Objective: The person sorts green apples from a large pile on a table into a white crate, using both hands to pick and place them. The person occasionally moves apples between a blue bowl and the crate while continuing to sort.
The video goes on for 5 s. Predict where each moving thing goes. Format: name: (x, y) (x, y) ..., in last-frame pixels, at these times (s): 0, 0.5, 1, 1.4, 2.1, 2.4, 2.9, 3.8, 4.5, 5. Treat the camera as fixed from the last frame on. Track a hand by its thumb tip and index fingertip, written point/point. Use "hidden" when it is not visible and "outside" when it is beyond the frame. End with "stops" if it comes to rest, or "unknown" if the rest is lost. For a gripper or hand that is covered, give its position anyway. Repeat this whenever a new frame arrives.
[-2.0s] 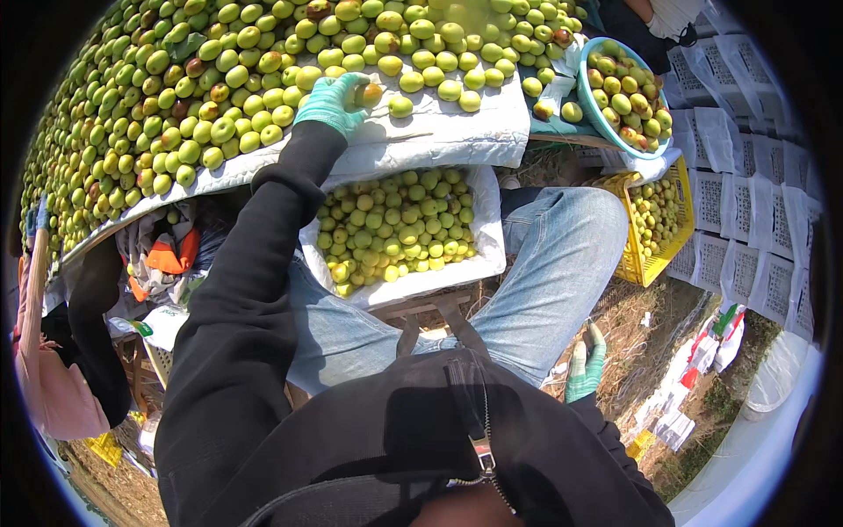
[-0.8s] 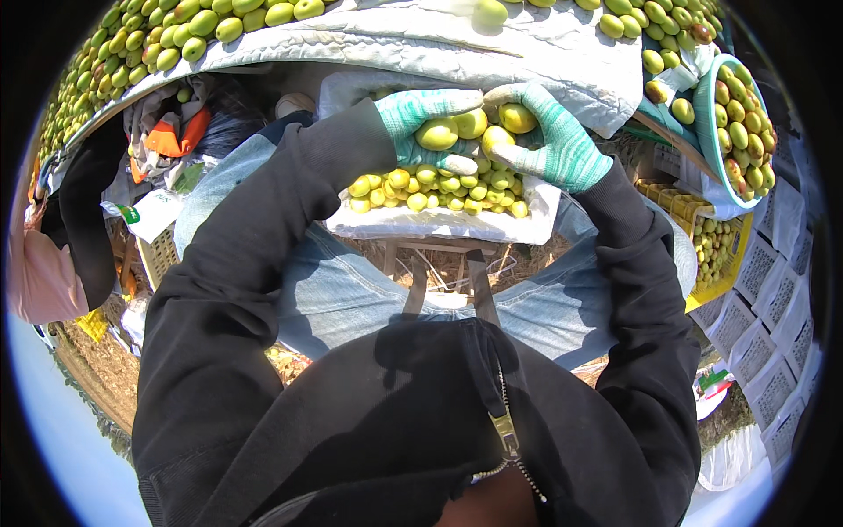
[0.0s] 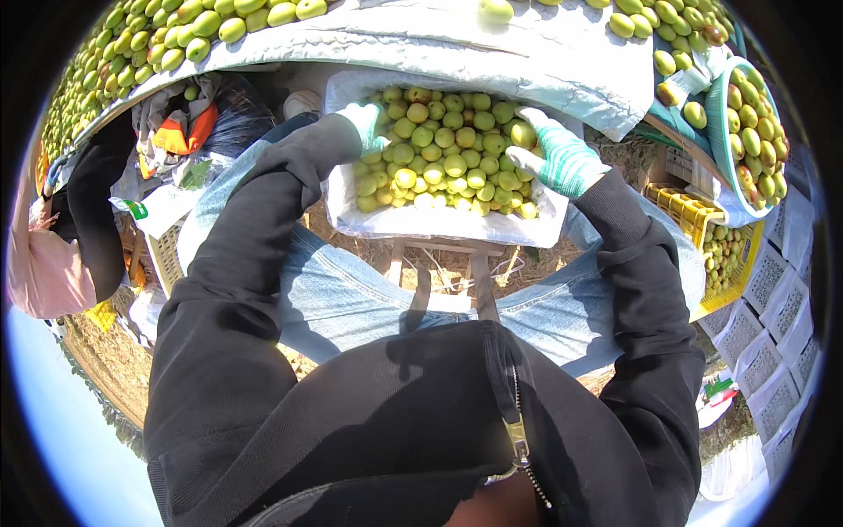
handful of green apples: hidden outside (496, 84) (493, 137) hidden hidden hidden hidden hidden hidden
handful of red-blushed apples: hidden hidden hidden hidden outside outside (499, 96) (516, 105) (578, 60) (732, 118)
left hand: (382, 144)/(371, 117) (504, 23)/outside (490, 121)/(488, 70) (477, 152)/(483, 118) (431, 6)/outside (463, 37)/outside (496, 130)/(517, 72) (497, 114)/(499, 71) (524, 6)/outside outside
right hand: (509, 146)/(521, 110) (525, 19)/outside (502, 129)/(499, 66) (505, 148)/(507, 127) outside (470, 39)/outside (504, 136)/(504, 75) (543, 89)/(509, 77) (616, 47)/(555, 5) (752, 129)/(722, 78)

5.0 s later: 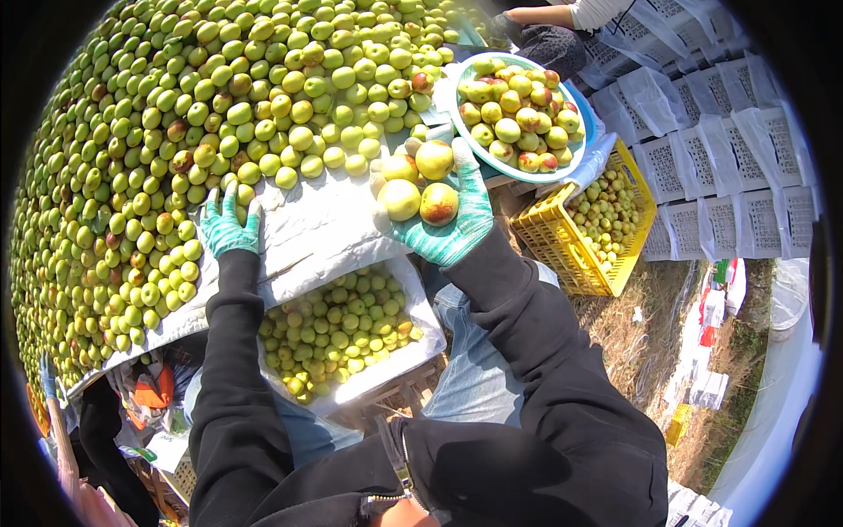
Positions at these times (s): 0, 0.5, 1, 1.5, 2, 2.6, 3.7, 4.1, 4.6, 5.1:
handful of red-blushed apples: (419, 182) (463, 183) (434, 187) (431, 159) (453, 164) hidden hidden hidden hidden hidden
handful of green apples: hidden hidden hidden hidden hidden (311, 183) (327, 345) hidden hidden hidden
left hand: (257, 207)/(234, 183) (275, 180)/(249, 160) (416, 150)/(440, 134) (388, 147)/(394, 129) (346, 216)/(340, 176) (318, 223)/(292, 158) (296, 373)/(294, 349) (322, 364)/(315, 347) (290, 336)/(285, 331) (261, 310)/(252, 283)
right hand: (467, 143)/(411, 143) (499, 154)/(460, 157) (412, 201)/(429, 173) (410, 175)/(411, 147) (374, 187)/(367, 148) (334, 215)/(317, 154) (357, 345)/(345, 326) (332, 358)/(317, 347) (354, 285)/(350, 258) (307, 254)/(297, 238)

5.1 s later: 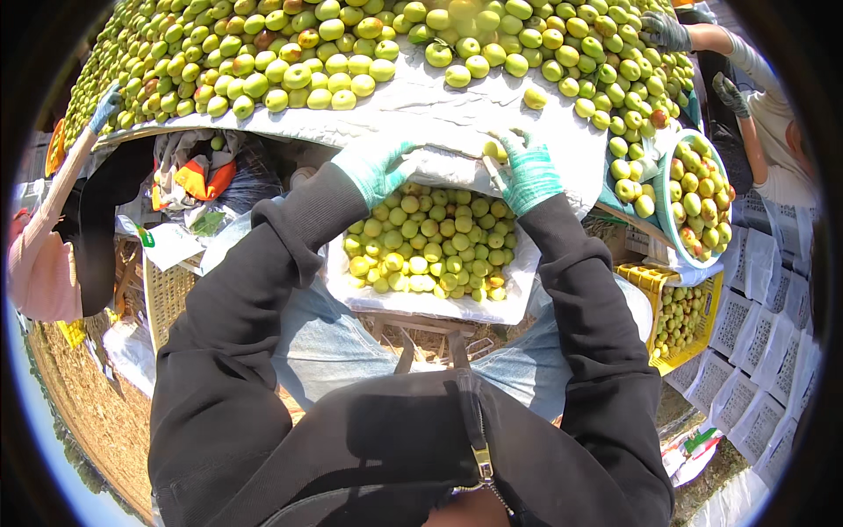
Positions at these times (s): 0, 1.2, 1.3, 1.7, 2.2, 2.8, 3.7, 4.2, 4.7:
handful of yellow-green apples: (495, 150) (501, 80) (514, 111) (495, 226) (516, 246) hidden hidden hidden hidden
handful of green apples: hidden (437, 62) (438, 69) (430, 163) (448, 269) hidden hidden hidden hidden
pale green apple: hidden hidden hidden hidden hidden (470, 51) (219, 131) hidden hidden
left hand: (410, 172)/(418, 143) (451, 81)/(438, 49) (456, 89)/(446, 54) (443, 196)/(445, 147) (450, 282)/(456, 259) (468, 68)/(468, 53) (252, 142)/(223, 110) (158, 238)/(141, 215) (356, 53)/(328, 38)
right hand: (494, 159)/(495, 139) (485, 90)/(492, 65) (495, 109)/(494, 93) (488, 242)/(491, 214) (505, 257)/(513, 239) (520, 195)/(519, 158) (482, 158)/(478, 138) (483, 168)/(481, 147) (488, 188)/(483, 165)

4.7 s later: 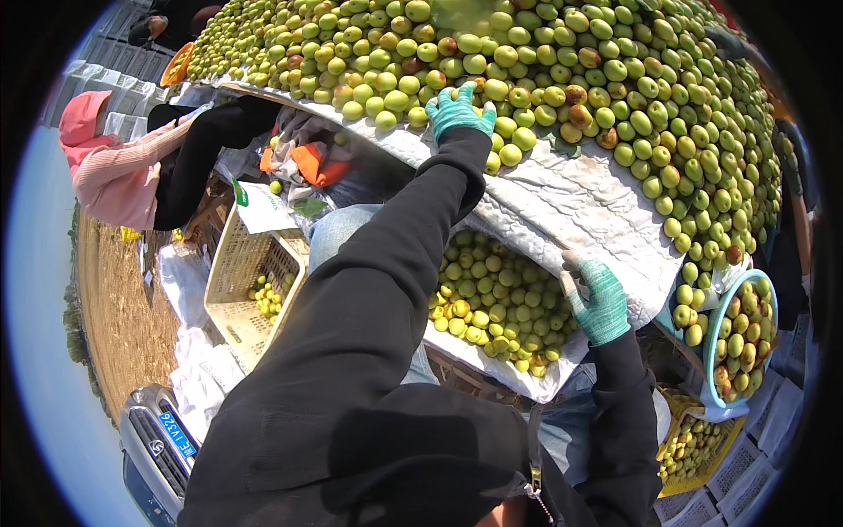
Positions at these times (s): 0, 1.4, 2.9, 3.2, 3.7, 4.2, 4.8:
handful of green apples: hidden (603, 252) (545, 294) (534, 332) hidden hidden hidden
orange-red apple: hidden hidden (495, 248) (462, 262) hidden hidden hidden
left hand: (491, 109)/(470, 85) (515, 154)/(505, 131) (515, 259)/(522, 230) (475, 279)/(479, 253) (572, 175)/(580, 151) (622, 187)/(625, 156) (647, 204)/(646, 174)
right hand: (565, 278)/(568, 257) (633, 223)/(602, 229) (530, 304)/(539, 262) (526, 343)/(535, 319) (557, 310)/(563, 280) (647, 237)/(621, 232) (656, 247)/(633, 219)

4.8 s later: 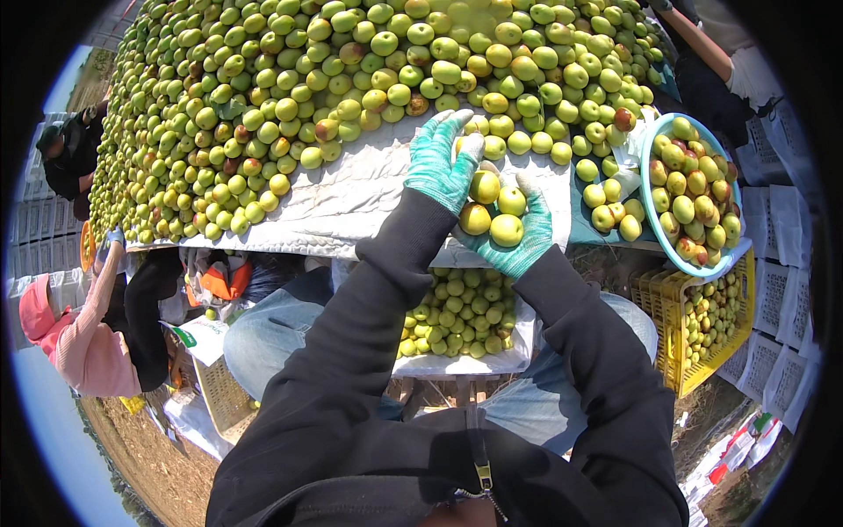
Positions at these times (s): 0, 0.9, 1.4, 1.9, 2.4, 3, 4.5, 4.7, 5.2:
handful of yellow-green apples: (493, 208) (523, 260) (404, 298) hidden hidden hidden hidden hidden hidden
handful of green and red apples: hidden hidden hidden hidden hidden (463, 210) (462, 231) (470, 229) (465, 234)
left hand: (484, 144)/(468, 115) (480, 159)/(467, 131) (382, 303)/(372, 284) (328, 201)/(322, 180) (353, 176)/(335, 139) (409, 136)/(387, 104) (361, 128)/(345, 102) (397, 125)/(400, 82) (407, 126)/(417, 86)
right hand: (522, 177)/(482, 166) (549, 246)/(490, 207) (410, 291)/(408, 283) (445, 309)/(438, 285) (434, 248)/(429, 235) (479, 163)/(445, 164) (488, 189)/(435, 184) (505, 186)/(444, 181) (510, 185)/(438, 178)

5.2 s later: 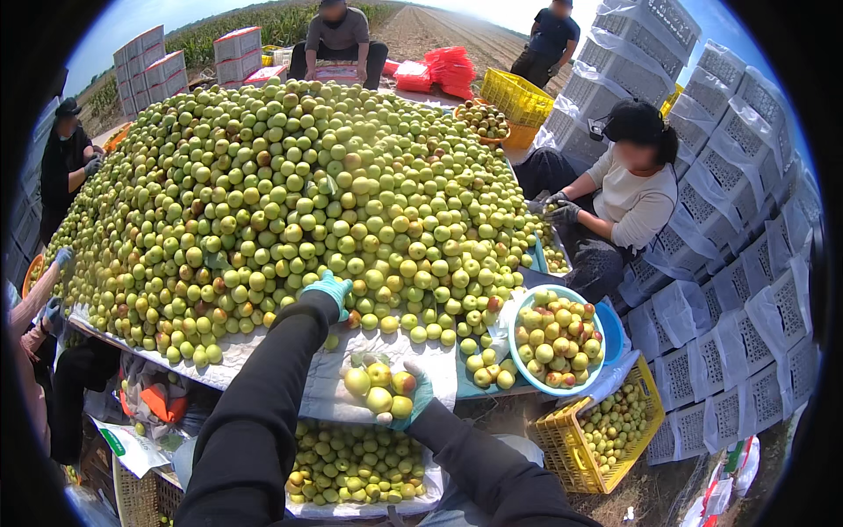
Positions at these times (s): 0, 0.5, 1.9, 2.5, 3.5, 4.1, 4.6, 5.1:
handful of green and red apples: (382, 389) (357, 450) hidden hidden hidden hidden hidden hidden
handful of green apples: hidden hidden hidden hidden (408, 413) (366, 464) hidden hidden
left hand: (341, 315)/(350, 285) (300, 457)/(304, 433) (375, 304)/(369, 279) (356, 251)/(340, 232) (368, 364)/(359, 344) (304, 479)/(295, 468) (347, 346)/(340, 328) (330, 323)/(323, 309)
right hand: (411, 357)/(365, 353) (368, 419)/(339, 426) (382, 411)/(384, 393) (385, 393)/(387, 377) (402, 399)/(385, 401) (358, 469)/(363, 450) (357, 431)/(354, 417) (365, 417)/(362, 404)

